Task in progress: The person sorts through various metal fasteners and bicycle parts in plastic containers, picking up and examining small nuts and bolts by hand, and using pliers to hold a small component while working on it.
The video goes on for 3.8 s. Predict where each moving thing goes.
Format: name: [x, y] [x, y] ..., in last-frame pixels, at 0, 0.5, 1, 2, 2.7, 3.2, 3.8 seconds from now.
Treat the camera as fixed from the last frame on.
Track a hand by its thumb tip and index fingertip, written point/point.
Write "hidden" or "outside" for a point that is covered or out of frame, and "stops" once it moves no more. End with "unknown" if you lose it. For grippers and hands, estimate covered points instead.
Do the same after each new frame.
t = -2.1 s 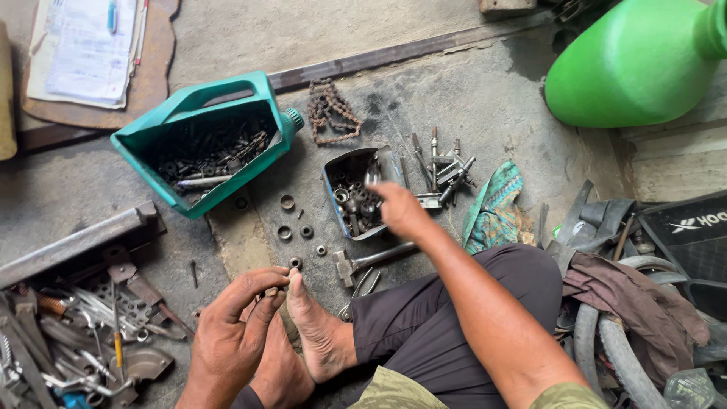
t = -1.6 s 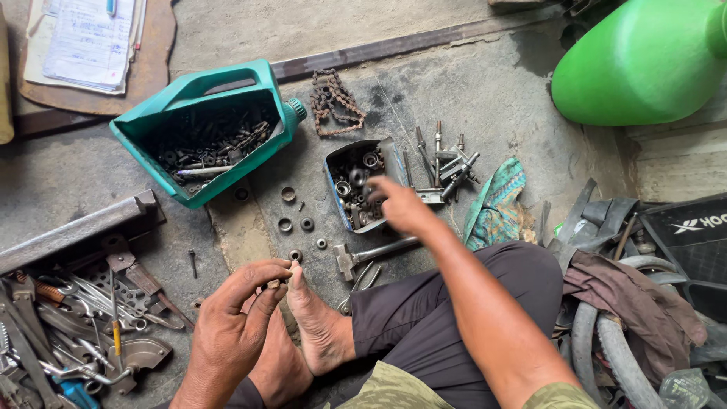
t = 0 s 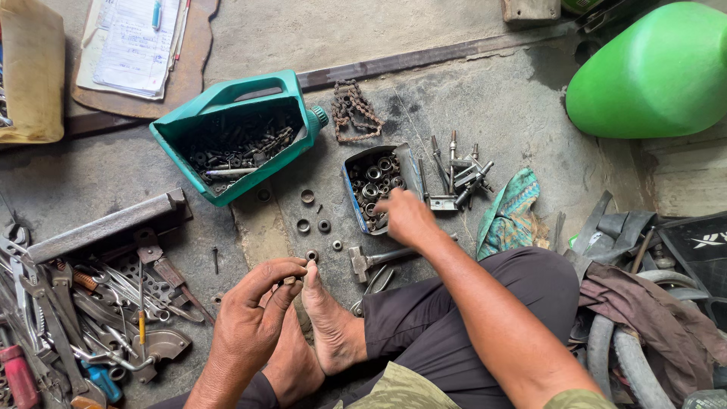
teal cut-open plastic jug of fasteners: [236, 137] [236, 137] [236, 137] [236, 137] [236, 137] [227, 129] [247, 165]
long dark metal rod: [293, 292] [294, 292] [293, 297] [310, 299] [307, 293] [212, 278] [58, 260]
left hand: [298, 284]/[303, 268] [297, 285]/[302, 268] [298, 286]/[303, 270] [305, 292]/[310, 277] [313, 298]/[314, 274] [166, 281]/[200, 266] [142, 186]/[130, 191]
right hand: [397, 215]/[376, 210] [395, 216]/[384, 218] [379, 202]/[356, 186] [406, 204]/[391, 201] [352, 198]/[342, 190] [268, 196]/[247, 183] [313, 195]/[305, 192]

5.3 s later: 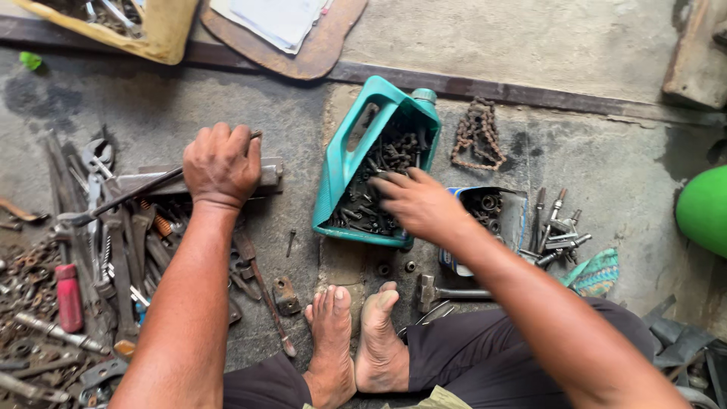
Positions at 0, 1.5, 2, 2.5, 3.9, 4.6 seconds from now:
right hand: [395, 212]/[386, 206] [382, 172]/[398, 149] [367, 213]/[365, 196] [354, 215]/[361, 199] [379, 197]/[383, 165] [383, 200]/[384, 163]

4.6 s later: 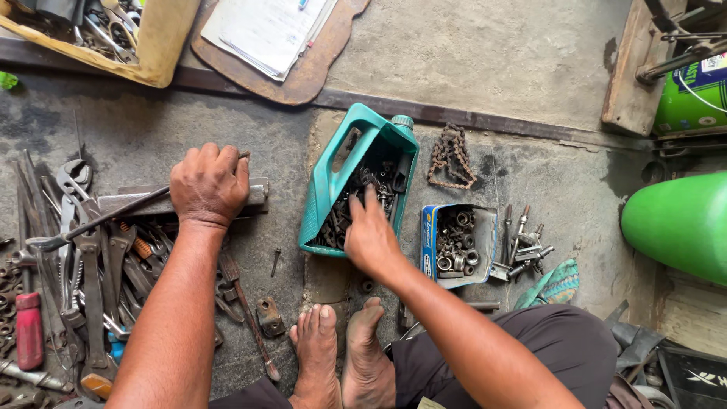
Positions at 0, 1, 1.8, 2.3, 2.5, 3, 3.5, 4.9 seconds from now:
teal cut-open plastic jug of fasteners: [359, 184] [359, 184] [404, 80] [392, 113] stops
right hand: [359, 226]/[360, 192] [334, 260]/[347, 226] [362, 134]/[368, 120] [435, 120]/[424, 118] [434, 127]/[413, 121] [426, 122]/[432, 115] [408, 124]/[416, 120] [417, 150]/[433, 137]

